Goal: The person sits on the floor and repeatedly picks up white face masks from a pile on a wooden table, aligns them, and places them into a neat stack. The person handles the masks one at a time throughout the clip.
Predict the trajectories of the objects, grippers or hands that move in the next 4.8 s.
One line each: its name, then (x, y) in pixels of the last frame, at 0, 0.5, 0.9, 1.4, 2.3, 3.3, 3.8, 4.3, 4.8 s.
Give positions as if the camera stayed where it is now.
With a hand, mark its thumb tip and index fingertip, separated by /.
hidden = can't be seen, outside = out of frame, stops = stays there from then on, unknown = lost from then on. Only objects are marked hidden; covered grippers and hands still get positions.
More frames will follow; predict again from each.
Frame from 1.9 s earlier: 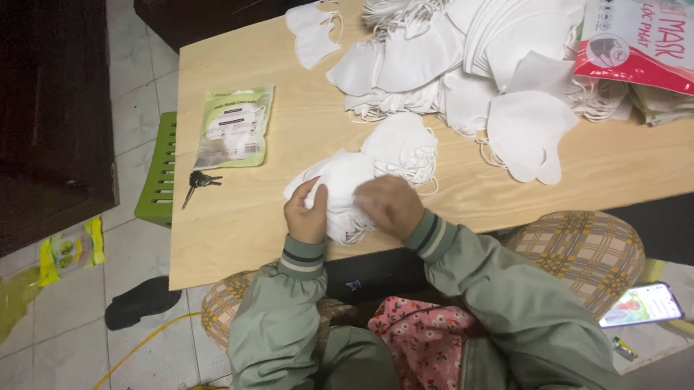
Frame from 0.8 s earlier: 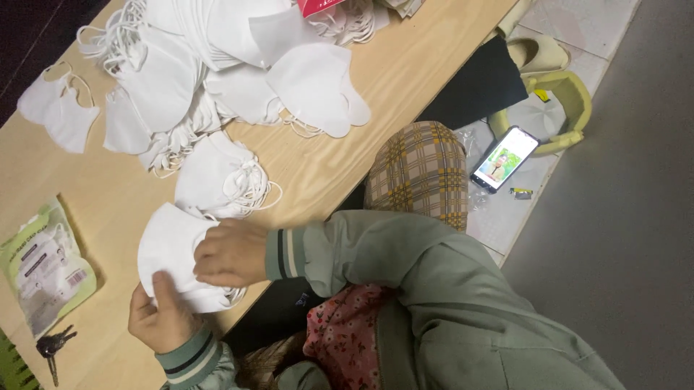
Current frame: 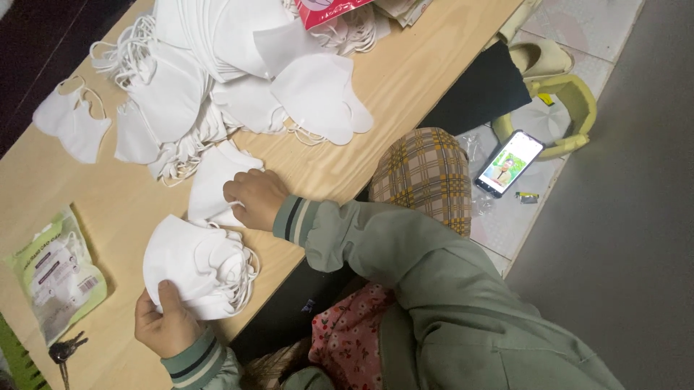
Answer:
white face mask: (220, 180) (188, 175) (170, 258) (160, 272) (148, 283) (148, 283) (148, 283) hidden hidden
white face mask: hidden hidden (223, 176) (223, 176) (223, 176) (223, 176) (224, 177) (188, 242) (180, 261)
left hand: (164, 283)/(161, 278) (151, 289)/(143, 286) (159, 283)/(163, 270) (174, 274)/(161, 267) (168, 282)/(102, 292) (176, 278)/(170, 267) (176, 277)/(171, 267) (187, 278)/(176, 267) (169, 280)/(161, 274)
right hand: (238, 204)/(234, 202) (218, 186)/(209, 177) (197, 280)/(182, 281) (205, 231)/(199, 226) (243, 209)/(232, 188) (246, 190)/(245, 185) (250, 187)/(247, 179) (217, 252)/(210, 245) (244, 203)/(239, 193)

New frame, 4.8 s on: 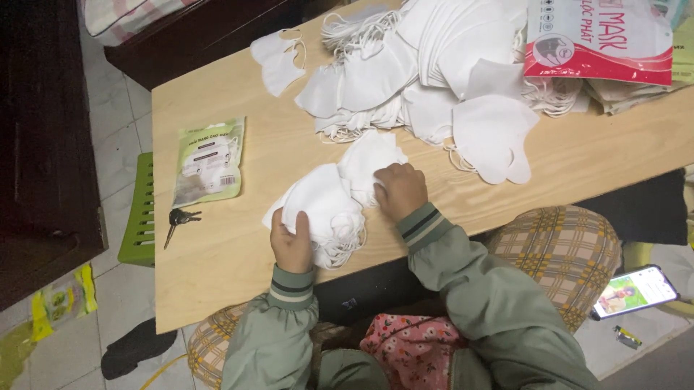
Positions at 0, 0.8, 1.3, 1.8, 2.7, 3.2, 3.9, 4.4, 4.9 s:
white face mask: (370, 158) (369, 156) (325, 204) (318, 208) (318, 208) (318, 208) hidden hidden hidden
white face mask: hidden hidden (371, 157) (371, 157) (368, 161) (346, 174) (320, 205) (320, 205) hidden
white face mask: hidden hidden hidden hidden hidden hidden (368, 162) (365, 166) (326, 205)
left hand: (299, 212)/(295, 204) (303, 211)/(305, 204) (302, 211)/(304, 209) (300, 215)/(301, 203) (297, 215)/(279, 196) (289, 210)/(303, 203) (295, 215)/(287, 199) (297, 213)/(302, 205) (292, 214)/(303, 212)
right hand: (377, 187)/(376, 176) (382, 173)/(382, 167) (368, 187)/(370, 172) (387, 177)/(385, 177) (375, 189)/(377, 182) (360, 198)/(355, 196) (382, 187)/(381, 183) (390, 169)/(386, 167) (368, 193)/(364, 188)

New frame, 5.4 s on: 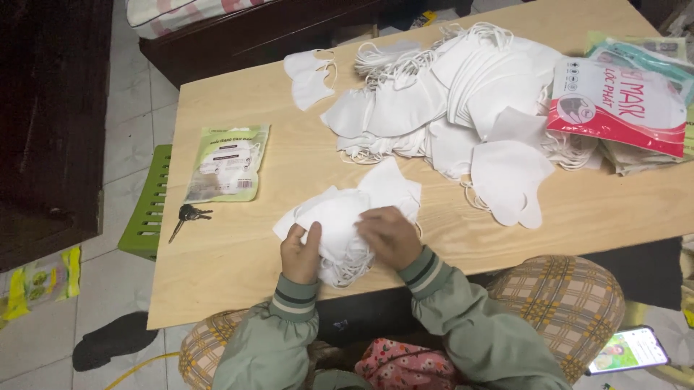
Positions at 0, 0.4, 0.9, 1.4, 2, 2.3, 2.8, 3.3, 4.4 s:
white face mask: (389, 185) (389, 185) (391, 185) (395, 194) (340, 223) (341, 221) hidden hidden hidden
white face mask: hidden hidden hidden hidden (399, 194) (400, 198) (354, 207) hidden hidden
stack of white face masks: (334, 233) (334, 233) (334, 233) (334, 233) (334, 233) (334, 233) (334, 233) (303, 206) (401, 187)
left hand: (315, 222)/(313, 216) (315, 227)/(304, 206) (312, 226)/(298, 201) (314, 226)/(318, 215) (314, 222)/(320, 223) (309, 224)/(310, 223) (303, 221)/(303, 215) (280, 217)/(275, 210) (338, 248)/(340, 231)
right hand: (362, 229)/(357, 226) (391, 213)/(393, 209) (395, 213)/(399, 209) (423, 195)/(421, 192) (364, 228)/(363, 226) (403, 216)/(409, 202) (375, 211)/(369, 212) (342, 237)/(356, 201) (419, 203)/(418, 187)

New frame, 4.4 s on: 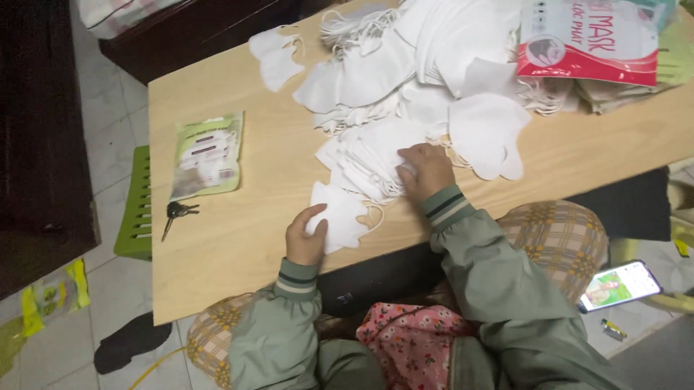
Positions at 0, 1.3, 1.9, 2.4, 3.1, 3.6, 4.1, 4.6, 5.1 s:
stack of white face masks: (380, 155) (366, 153) stops
white face mask: (395, 145) (334, 206) (331, 207) hidden hidden hidden hidden hidden hidden
white face mask: hidden (390, 142) (366, 162) (331, 205) hidden hidden hidden hidden hidden
white face mask: hidden hidden hidden (384, 141) (329, 201) (332, 208) (332, 208) hidden hidden
white face mask: hidden hidden hidden hidden (384, 144) (384, 144) (384, 145) (332, 198) (333, 206)
left hand: (324, 222)/(324, 205) (316, 212)/(316, 206) (307, 206)/(314, 202) (310, 212)/(300, 194) (313, 206)/(311, 202) (312, 215)/(311, 201) (312, 215)/(313, 203) (303, 204)/(313, 203) (311, 216)/(304, 196)
right hand: (400, 169)/(397, 153) (354, 195)/(353, 187) (363, 192)/(364, 182) (380, 169)/(383, 157) (337, 236)/(337, 234) (391, 176)/(392, 164) (397, 173)/(392, 165) (342, 229)/(336, 221) (396, 173)/(394, 165)

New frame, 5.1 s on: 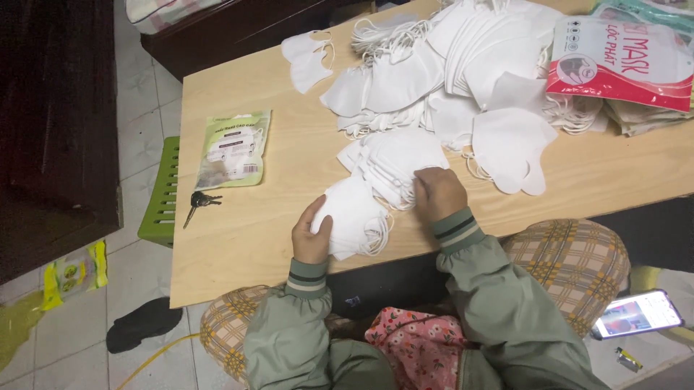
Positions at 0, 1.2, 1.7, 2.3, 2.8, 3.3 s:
white face mask: (406, 153) (397, 168) (353, 209) (354, 213) hidden hidden
white face mask: hidden hidden (406, 152) (397, 159) (352, 208) (353, 212)
right hand: (416, 182)/(414, 174) (418, 175)/(416, 169) (358, 231)/(353, 224) (406, 181)/(406, 177) (376, 205)/(373, 199) (414, 182)/(411, 176)

